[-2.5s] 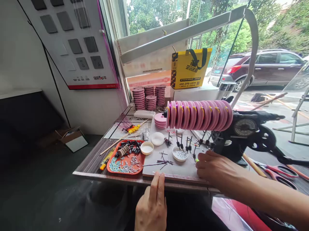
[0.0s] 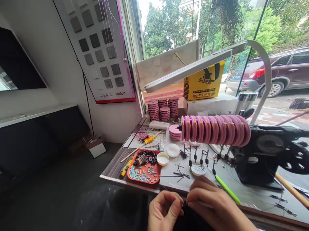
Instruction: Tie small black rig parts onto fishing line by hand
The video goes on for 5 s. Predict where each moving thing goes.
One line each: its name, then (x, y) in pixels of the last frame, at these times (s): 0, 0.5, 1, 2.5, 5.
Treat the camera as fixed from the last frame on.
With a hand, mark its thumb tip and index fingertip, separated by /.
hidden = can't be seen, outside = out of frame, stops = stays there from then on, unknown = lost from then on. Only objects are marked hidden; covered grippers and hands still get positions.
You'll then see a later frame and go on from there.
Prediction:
small black rig part: (183, 205) (185, 204) (187, 210) hidden hidden
left hand: (181, 199)/(181, 203) (183, 205)/(182, 203) (184, 210)/(187, 200) (188, 210)/(195, 226) unknown
right hand: (187, 199)/(188, 210) (184, 203)/(186, 216) (185, 203)/(192, 219) (190, 205)/(201, 225) unknown

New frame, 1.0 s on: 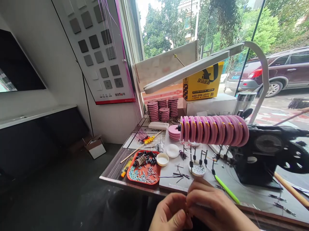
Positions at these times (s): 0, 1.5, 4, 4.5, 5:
small black rig part: (187, 210) hidden hidden (217, 211) (212, 206)
left hand: (183, 210)/(187, 200) (188, 210)/(195, 227) unknown
right hand: (185, 204)/(192, 220) (190, 205)/(200, 225) unknown

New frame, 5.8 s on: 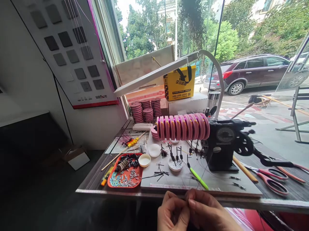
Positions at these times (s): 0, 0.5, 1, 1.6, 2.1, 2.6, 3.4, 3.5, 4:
left hand: (190, 204)/(193, 217) (192, 205)/(194, 215) (190, 207)/(188, 220) (191, 204)/(187, 217) stops
right hand: (191, 201)/(190, 207) (189, 202)/(189, 208) (191, 200)/(189, 206) (190, 204)/(187, 207) (189, 202)/(190, 209) (187, 203)/(192, 207) (188, 198)/(183, 199) (186, 203)/(185, 202) (187, 203)/(186, 205)

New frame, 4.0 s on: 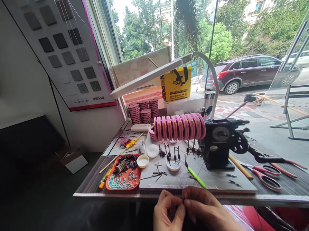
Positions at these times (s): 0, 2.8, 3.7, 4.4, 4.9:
small black rig part: (183, 201) (187, 204) hidden (191, 205) (193, 206)
thin fishing line: (182, 192) (191, 197) hidden (194, 199) (197, 198)
left hand: (185, 202)/(186, 212) (186, 204)/(190, 214) (181, 204)/(191, 210) (191, 209)/(191, 210) (189, 199)/(188, 206)

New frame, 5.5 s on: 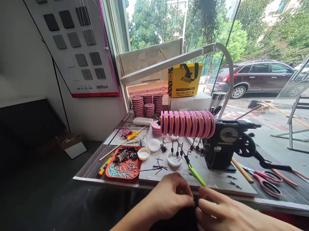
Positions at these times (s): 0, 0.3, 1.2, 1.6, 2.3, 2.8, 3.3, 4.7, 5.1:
small black rig part: (196, 201) (196, 205) hidden hidden hidden hidden hidden (191, 198) (189, 195)
thin fishing line: (200, 192) (196, 191) (186, 186) (184, 179) hidden hidden hidden hidden hidden
left hand: (194, 204)/(193, 206) (196, 209)/(194, 208) (180, 190)/(188, 197) (180, 185)/(187, 193) (180, 188)/(192, 193) (187, 185)/(186, 194) (188, 184)/(187, 194) (188, 202)/(187, 202) (188, 198)/(189, 201)
right hand: (203, 215)/(198, 225) (202, 221)/outside (184, 175)/(189, 182) (186, 167)/(189, 172) (184, 164)/(187, 169) (191, 185)/(186, 183) (188, 184)/(190, 184) (198, 220)/(193, 223) (190, 220)/outside

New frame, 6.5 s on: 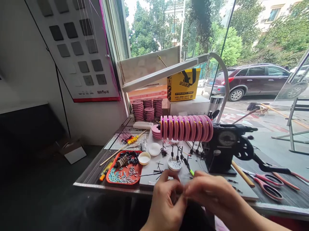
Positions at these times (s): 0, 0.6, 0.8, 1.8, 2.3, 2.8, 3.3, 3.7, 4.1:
left hand: (186, 193)/(189, 198) (188, 202)/(188, 200) (189, 198)/(191, 201) (178, 195)/(187, 197) (186, 204)/(185, 203) (182, 201)/(193, 201) (188, 204)/(187, 204) (178, 198)/(187, 196) (183, 203)/(182, 203)
right hand: (189, 194)/(187, 204) (197, 214)/(188, 217) (190, 202)/(189, 212) (180, 182)/(183, 189) (195, 217)/(187, 216) (178, 182)/(182, 188) (194, 224)/(188, 223) (174, 179)/(179, 186) (191, 216)/(183, 215)

